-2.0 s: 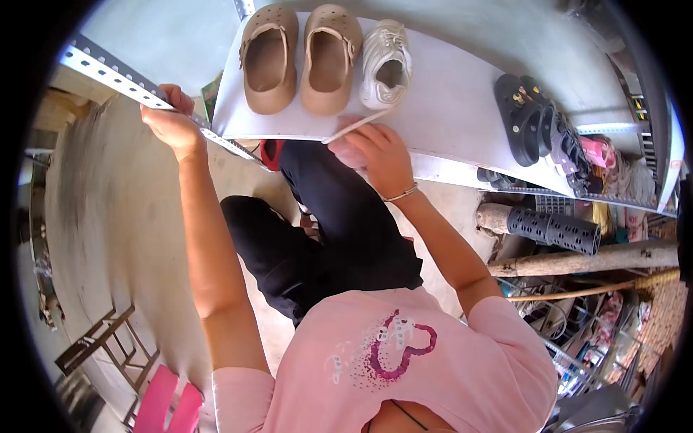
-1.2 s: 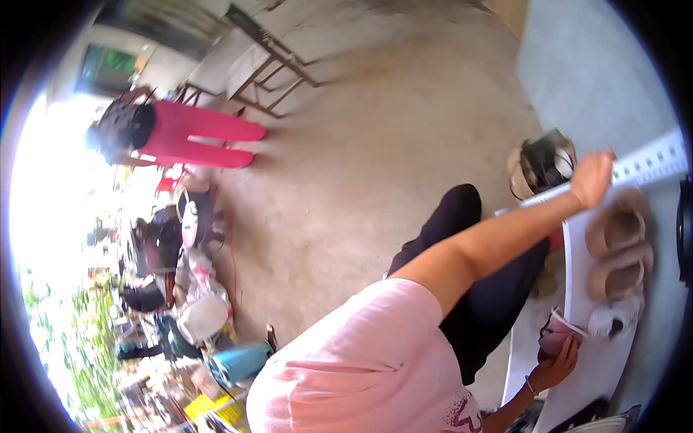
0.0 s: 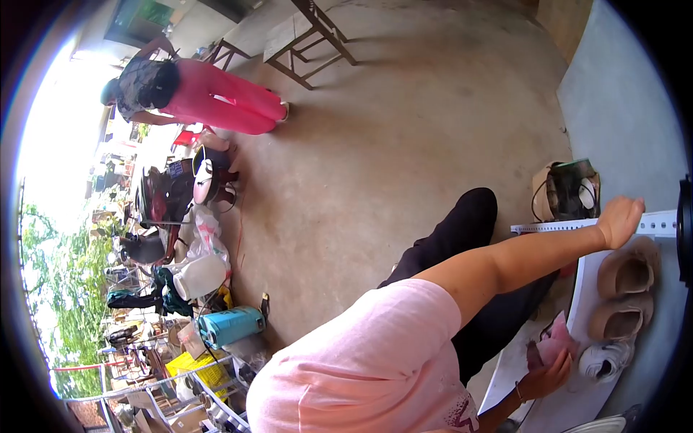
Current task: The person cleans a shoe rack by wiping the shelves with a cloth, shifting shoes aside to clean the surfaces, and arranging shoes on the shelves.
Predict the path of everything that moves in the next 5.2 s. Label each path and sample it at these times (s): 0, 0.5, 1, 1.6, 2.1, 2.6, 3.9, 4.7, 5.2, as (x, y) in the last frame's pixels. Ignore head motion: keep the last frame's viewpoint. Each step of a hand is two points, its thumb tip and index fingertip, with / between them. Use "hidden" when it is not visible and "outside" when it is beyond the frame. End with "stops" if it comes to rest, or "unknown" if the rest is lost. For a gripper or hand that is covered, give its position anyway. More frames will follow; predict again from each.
pink cloth: (552, 344) (526, 422) (590, 390) (572, 409) outside outside outside outside outside
black clog with charms: outside outside outside outside outside outside (588, 403) stops
black clog with charms: outside outside outside outside outside outside (575, 425) stops
left hand: (638, 208)/(634, 218) (643, 207)/(633, 221) (644, 203)/(635, 220) (646, 207)/(635, 222) (643, 210)/(634, 221) (643, 208)/(634, 220) (641, 224)/(630, 225) (643, 204)/(635, 218) (643, 206)/(632, 219)
right hand: (555, 361)/(568, 350) outside (586, 401)/(602, 392) (597, 403)/(600, 409) outside outside outside outside outside

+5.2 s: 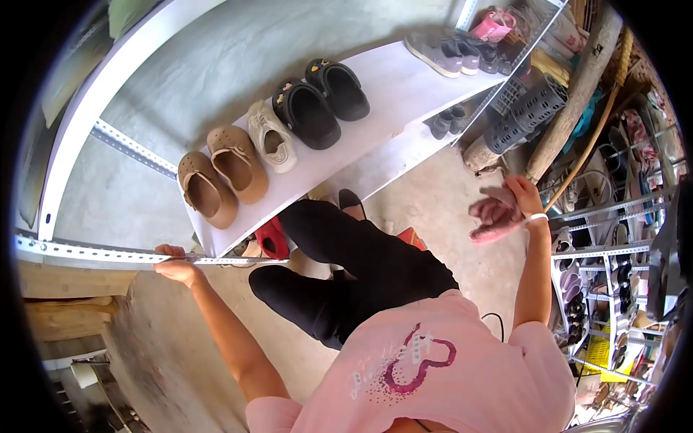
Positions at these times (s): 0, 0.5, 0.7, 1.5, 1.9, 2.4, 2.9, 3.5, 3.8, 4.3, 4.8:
pink cloth: (496, 213) (396, 80) (375, 67) (421, 81) (403, 70) (408, 71) (383, 100) (428, 101) (450, 96) (457, 96) (414, 113)
grey-purple sneaker with cream sole: (434, 54) (434, 54) (434, 54) (434, 54) (434, 54) (434, 54) (434, 54) (434, 54) (431, 48) (431, 58) (374, 73)
grey-purple sneaker with cream sole: (462, 52) (462, 52) (462, 52) (462, 52) (462, 52) (462, 52) (462, 52) (462, 52) (457, 44) (457, 50) (406, 60)
left hand: (155, 256)/(169, 256) (154, 259)/(167, 257) (154, 265)/(166, 258) (154, 264)/(166, 255) (153, 271)/(165, 261) (154, 268)/(165, 259) (157, 258)/(169, 256) stops
right hand: (510, 177)/(505, 181) (409, 101)/(402, 89) (381, 85)/(374, 78) (434, 103)/(426, 88) (372, 64)/(368, 57) (394, 71)/(395, 60) (403, 123)/(389, 109) (439, 89)/(440, 89) (452, 56)/(469, 52) (461, 67)/(465, 66) (412, 71)/(419, 68)

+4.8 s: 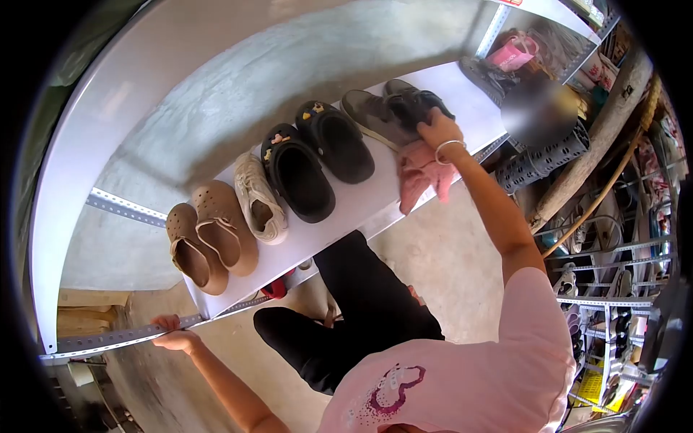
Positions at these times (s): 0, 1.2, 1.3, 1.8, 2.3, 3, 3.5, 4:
pink cloth: (423, 173) (464, 108) (461, 100) (479, 98) (532, 195) (429, 73) (487, 115) (473, 158)
right hand: (424, 122)/(433, 116) (438, 110)/(434, 91) (428, 101)/(420, 84) (473, 102)/(473, 95) (538, 169)/(539, 164) (426, 88)/(426, 78) (478, 125)/(487, 123) (491, 142)/(496, 141)

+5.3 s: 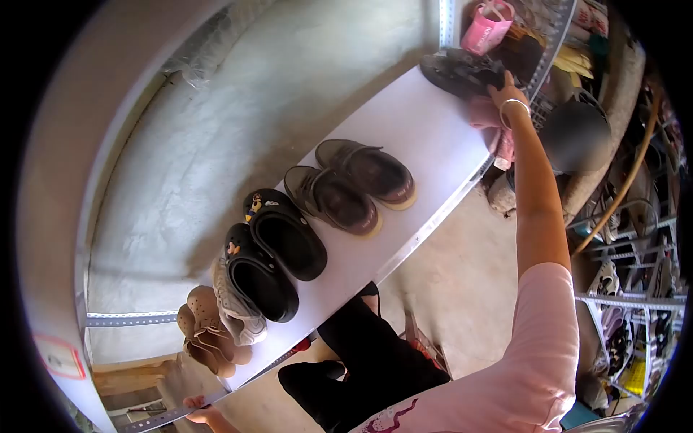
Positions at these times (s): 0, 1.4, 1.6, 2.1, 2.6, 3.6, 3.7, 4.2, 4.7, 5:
pink cloth: (493, 124) (485, 106) (485, 90) (476, 72) (435, 66) (502, 129) (486, 152) (311, 330) (325, 281) (335, 256)
grey-purple sneaker with cream sole: (332, 201) (332, 201) (332, 201) (332, 201) (332, 201) (332, 201) (332, 201) (332, 201) (332, 201) (309, 198)
grey-purple sneaker with cream sole: (368, 172) (368, 172) (368, 172) (368, 172) (368, 172) (368, 172) (368, 172) (368, 172) (368, 172) (342, 163)
dark grey knit sneaker: (460, 76) (402, 136) stops
dark grey knit sneaker: (484, 65) (444, 119) stops
left hand: (180, 404)/(190, 406) (178, 399)/(187, 401) (178, 391)/(187, 393) (180, 365)/(189, 368) (181, 351)/(189, 353) (182, 402)/(188, 401) (182, 402)/(188, 400) (185, 404)/(191, 406) stops
right hand: (487, 86)/(507, 73) (480, 122)/(479, 105) (483, 100)/(484, 85) (472, 81)/(471, 75) (431, 77)/(421, 68) (491, 145)/(494, 131) (474, 170)/(480, 156) (326, 343)/(315, 340) (326, 276)/(319, 256) (316, 230)/(327, 202)

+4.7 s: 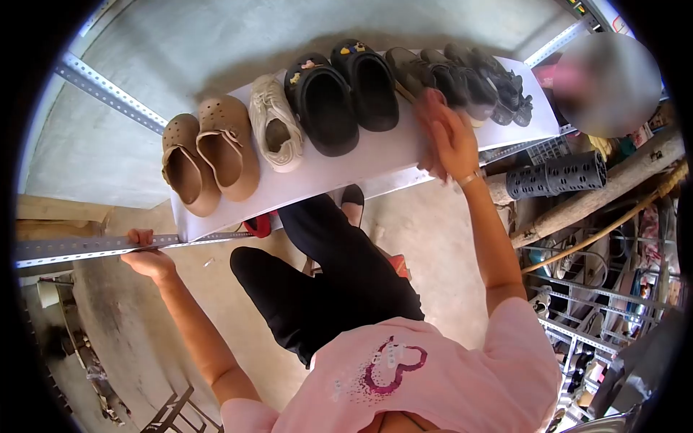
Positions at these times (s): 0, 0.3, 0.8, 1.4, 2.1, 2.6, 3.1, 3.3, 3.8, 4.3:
pink cloth: (431, 128) (430, 121) (439, 123) (444, 93) (440, 184) (413, 154) (466, 144) (466, 146) (368, 102) (383, 162)
black clog with charms: (365, 86) (365, 86) (365, 86) (365, 86) (365, 86) (372, 99) (435, 84) (417, 90) (385, 85) (385, 85)
grey-purple sneaker with cream sole: (417, 76) (418, 74) (422, 74) (455, 78) stops
grey-purple sneaker with cream sole: (463, 84) (455, 71) (460, 73) (490, 84) stops
right hand: (440, 122)/(442, 106) (438, 91)/(451, 81) (448, 98)/(460, 104) (452, 64)/(456, 60) (440, 175)/(433, 172) (395, 109)/(411, 125) (447, 94)/(460, 97) (449, 103)/(462, 100) (374, 58)/(382, 49) (392, 150)/(378, 135)

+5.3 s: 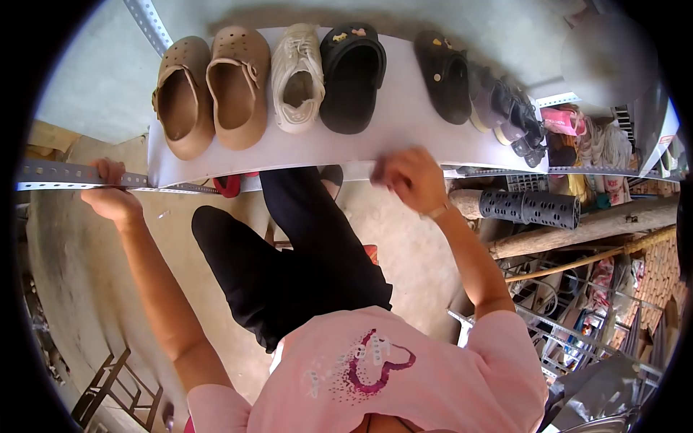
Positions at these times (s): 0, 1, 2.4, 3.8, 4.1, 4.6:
pink cloth: (388, 173) (415, 162) (442, 143) (413, 108) (346, 112) (403, 216)
black clog with charms: (351, 78) (351, 78) (408, 71) (375, 71) stops
left hand: (91, 172)/(102, 174) (89, 174)/(102, 176) (91, 176)/(117, 154) (90, 173)/(104, 177) stops
right hand: (401, 175)/(393, 170) (408, 128)/(407, 127) (428, 73)/(453, 65) (450, 75)/(451, 70) (331, 96)/(332, 89) (423, 189)/(412, 190)

